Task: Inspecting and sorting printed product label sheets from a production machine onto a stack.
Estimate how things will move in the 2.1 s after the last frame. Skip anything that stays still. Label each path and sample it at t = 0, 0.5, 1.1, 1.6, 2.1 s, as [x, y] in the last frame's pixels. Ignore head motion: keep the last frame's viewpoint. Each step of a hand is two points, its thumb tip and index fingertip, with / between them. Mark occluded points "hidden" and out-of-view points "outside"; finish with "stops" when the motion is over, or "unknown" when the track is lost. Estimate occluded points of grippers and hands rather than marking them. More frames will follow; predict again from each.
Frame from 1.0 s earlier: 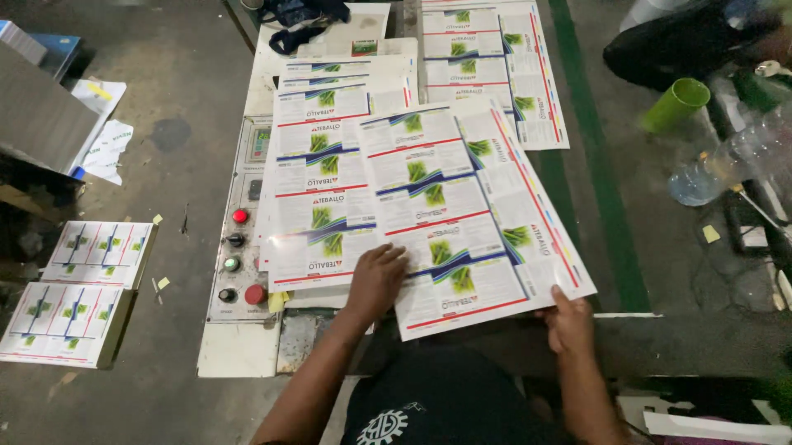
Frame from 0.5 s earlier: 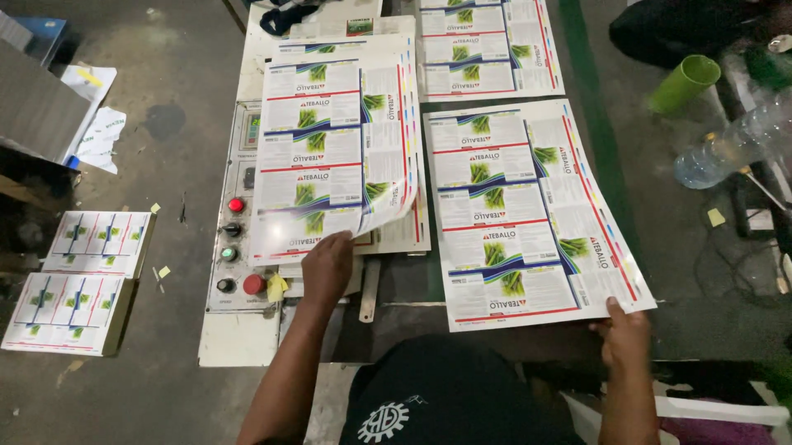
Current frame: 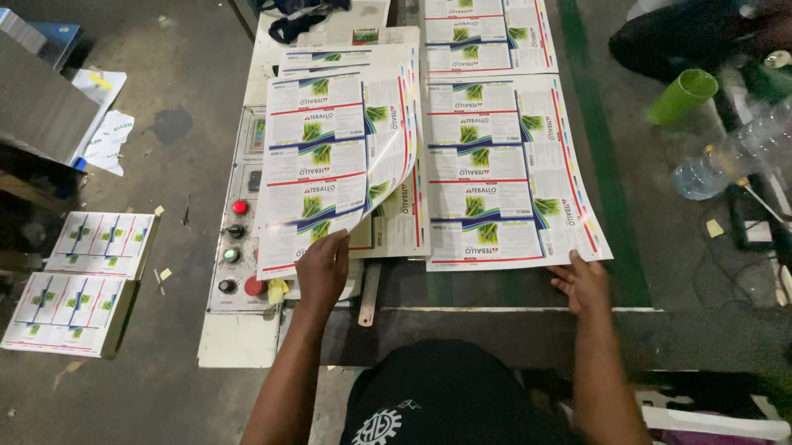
printed label sheet: [510, 167] [498, 67] stops
printed label sheet: [339, 164] [386, 199] [503, 200] [530, 225] [516, 210]
printed label sheet: hidden [293, 167] [344, 160] [345, 147] [347, 170]
left hand: [347, 240]/[345, 232] [440, 295]/[437, 284] [388, 252]/[376, 224] [363, 231]/[363, 224] [364, 236]/[363, 231]
right hand: [573, 254]/[573, 250] [480, 290]/[472, 277] [567, 292]/[564, 285] [594, 322]/[593, 317] [567, 308]/[566, 298]

